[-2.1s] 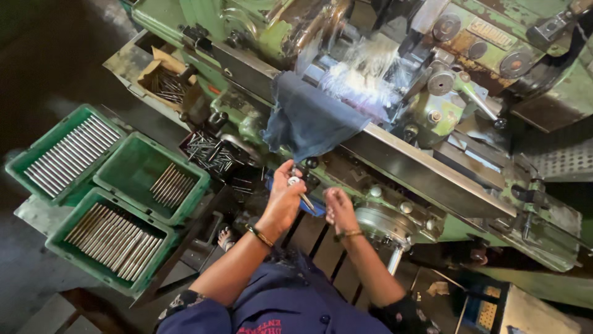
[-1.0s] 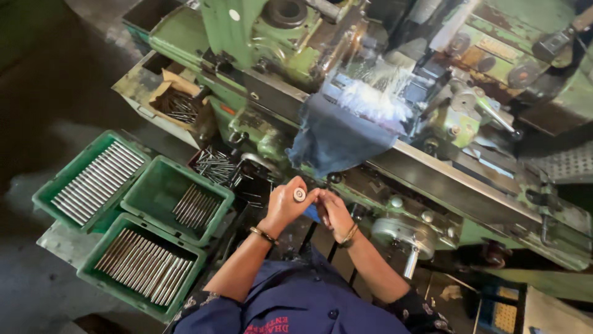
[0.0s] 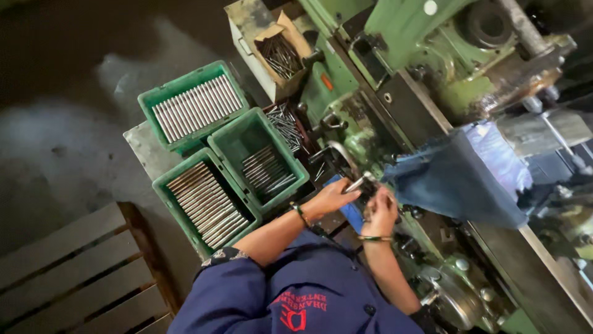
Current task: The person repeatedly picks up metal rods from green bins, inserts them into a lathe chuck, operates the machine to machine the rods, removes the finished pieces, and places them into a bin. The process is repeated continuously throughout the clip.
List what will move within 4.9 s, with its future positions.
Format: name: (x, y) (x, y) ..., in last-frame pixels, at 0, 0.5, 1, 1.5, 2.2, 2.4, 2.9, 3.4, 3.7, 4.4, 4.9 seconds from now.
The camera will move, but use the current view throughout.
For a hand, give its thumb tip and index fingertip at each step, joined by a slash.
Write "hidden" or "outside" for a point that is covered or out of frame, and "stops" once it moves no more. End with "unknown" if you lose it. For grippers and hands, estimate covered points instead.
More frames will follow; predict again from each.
steel rod: (353, 186) (307, 138) hidden hidden hidden hidden hidden hidden hidden hidden hidden
steel rod: hidden hidden hidden hidden (195, 177) (198, 178) (313, 177) (400, 241) (412, 261) (446, 285) outside
metal drive dog clamp: (369, 177) (384, 187) (362, 178) (349, 186) (349, 187) (347, 188) (368, 191) (408, 234) (416, 260) (449, 284) (463, 324)
left hand: (359, 193)/(354, 186) (301, 124)/(293, 124) (216, 186)/(208, 177) (203, 177)/(202, 176) (198, 167)/(186, 174) (194, 162)/(190, 166) (311, 138)/(317, 141) (402, 219)/(418, 230) (417, 241)/(429, 257) (468, 288)/(455, 286) (479, 331)/outside
right hand: (384, 191)/(380, 189) (398, 199)/(395, 196) (376, 186)/(374, 185) (365, 192)/(363, 190) (365, 193)/(360, 192) (362, 196)/(358, 194) (383, 206)/(379, 201) (418, 259)/(418, 251) (422, 278)/(425, 272) outside/(469, 332) outside

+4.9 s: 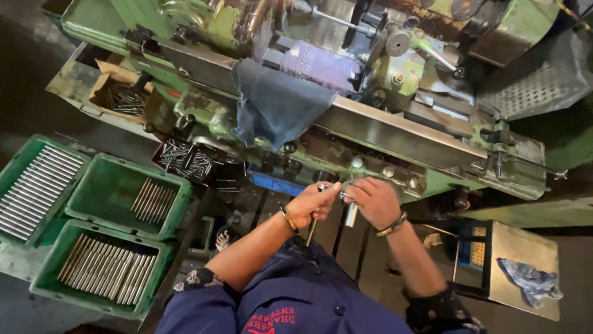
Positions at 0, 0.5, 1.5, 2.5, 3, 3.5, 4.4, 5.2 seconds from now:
steel rod: (336, 19) (336, 19) (336, 19) (336, 40) (325, 59) (323, 60) (324, 69) (244, 124)
steel rod: (315, 218) (338, 198) (324, 104) (327, 60) (328, 47) (332, 45) (328, 49) (334, 15)
metal drive dog clamp: (324, 188) (341, 189) (306, 80) (315, 38) (311, 32) (310, 30) (306, 35) (306, 19)
metal drive dog clamp: (314, 11) (314, 11) (314, 11) (316, 28) hidden hidden hidden (229, 108)
tailstock lever with black knob: (438, 58) (438, 58) (438, 58) (416, 66) (416, 67) (418, 66) (436, 54) (436, 54)
left hand: (338, 185)/(333, 196) (364, 190)/(354, 187) (317, 94)/(316, 92) (325, 29)/(325, 34) (320, 31)/(320, 35) (319, 34)/(323, 37) (320, 37)/(319, 40) (232, 102)/(223, 93)
right hand: (345, 200)/(348, 189) (371, 190)/(376, 186) (448, 111)/(443, 103) (430, 87)/(434, 92) (431, 86)/(434, 94) (432, 84)/(436, 90) (445, 123)/(440, 117) (403, 184)/(410, 179)

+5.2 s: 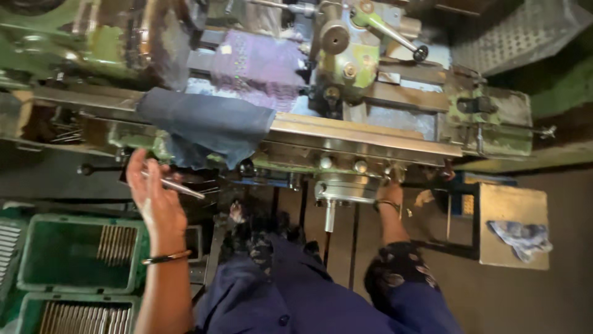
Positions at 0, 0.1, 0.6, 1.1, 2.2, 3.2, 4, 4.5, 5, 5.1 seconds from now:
steel rod: (174, 186) (181, 195) (214, 232) (206, 232) (224, 220) (235, 235) (241, 238) (250, 236) (245, 222) (246, 224)
metal drive dog clamp: (230, 12) (229, 10) outside hidden hidden hidden hidden hidden hidden hidden
metal drive dog clamp: (147, 173) (154, 186) (188, 222) (181, 231) hidden hidden hidden (222, 226) (167, 211) (159, 208)
flat metal snap gauge: hidden hidden hidden hidden (278, 217) (274, 205) (274, 202) (283, 210) (274, 198) (275, 201)
left hand: (152, 162)/(139, 150) (160, 172)/(149, 162) (181, 213)/(183, 206) (178, 223)/(177, 219) (210, 190)/(218, 183) (201, 199)/(215, 193) (218, 203)/(230, 197) (247, 211)/(251, 203) (225, 187)/(233, 181) (224, 187)/(232, 182)
right hand: (386, 173)/(394, 165) (386, 176)/(391, 168) (294, 146)/(301, 156) (298, 177)/(298, 164) (276, 223)/(279, 206) (272, 212)/(276, 192) (272, 205)/(278, 187) (281, 216)/(283, 202) (270, 204)/(276, 187) (270, 206)/(274, 190)

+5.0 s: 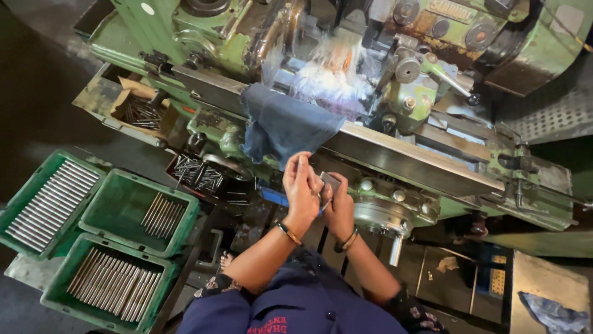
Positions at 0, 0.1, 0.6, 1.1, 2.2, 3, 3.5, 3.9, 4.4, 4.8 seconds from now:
steel rod: (314, 181) (314, 182) (228, 176) (245, 217) (195, 165) (152, 174) (170, 167) (191, 192) (181, 201) (174, 208)
metal drive dog clamp: (253, 165) (244, 165) (209, 163) (231, 199) (221, 165) (190, 181) (202, 171) (247, 157) (238, 165) (221, 171)
flat metal snap gauge: (331, 182) (331, 184) (329, 201) hidden hidden hidden hidden hidden hidden hidden
left hand: (300, 156)/(306, 155) (300, 156)/(306, 155) (208, 156)/(209, 163) (236, 194)/(229, 195) (231, 158)/(222, 165) (197, 168)/(187, 174) (204, 163)/(202, 170) (212, 200)/(212, 196) (200, 206)/(202, 198) (128, 260)/(119, 256)
right hand: (326, 185)/(334, 173) (326, 187)/(332, 176) (329, 199)/(327, 195) (339, 166)/(354, 160) (246, 154)/(244, 166) (214, 169)/(212, 179) (223, 172)/(223, 173) (258, 161)/(259, 162) (249, 162)/(251, 165) (231, 166)/(232, 167)

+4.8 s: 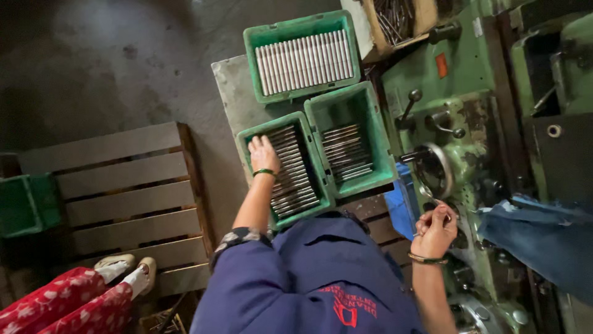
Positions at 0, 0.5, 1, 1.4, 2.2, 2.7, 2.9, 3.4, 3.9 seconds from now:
steel rod: hidden hidden (288, 120) (429, 222) (484, 292) (511, 323) (475, 330) outside outside
metal drive dog clamp: (425, 192) (409, 187) (409, 190) (461, 216) (489, 293) outside (520, 331) outside outside
left hand: (267, 147)/(264, 137) (268, 131)/(267, 130) (297, 118)/(292, 116) (446, 200)/(459, 209) (496, 274)/(490, 295) outside (526, 313)/(512, 327) outside outside
right hand: (444, 205)/(439, 203) (429, 200)/(422, 197) (430, 205)/(422, 201) (481, 243)/(473, 234) (488, 318)/(491, 311) outside outside outside outside

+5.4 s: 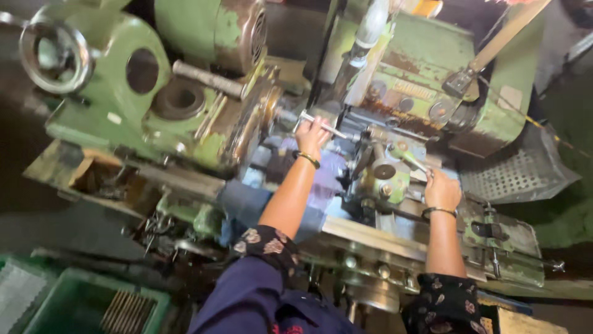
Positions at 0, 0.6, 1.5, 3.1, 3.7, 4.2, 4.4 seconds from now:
steel rod: (315, 119) (322, 127) (321, 145) (343, 153) (318, 255) (279, 263) (274, 258)
steel rod: (323, 126) (319, 137) (325, 132) (332, 114) (332, 114) (332, 114) hidden
metal drive dog clamp: hidden (305, 122) hidden (330, 132) (307, 233) (255, 256) (251, 258)
tailstock lever with black knob: (414, 162) (411, 160) (411, 159) (438, 154) stops
left hand: (317, 118)/(320, 120) (317, 116)/(315, 120) (312, 124)/(315, 126) (338, 134)/(336, 123) (308, 232)/(299, 217) (250, 251)/(243, 240) (248, 247)/(238, 235)
right hand: (429, 172)/(432, 173) (424, 179)/(430, 183) (426, 178)/(432, 186) (417, 273)/(424, 268) (334, 248)/(327, 235) (318, 240)/(320, 228) (318, 241)/(320, 233)

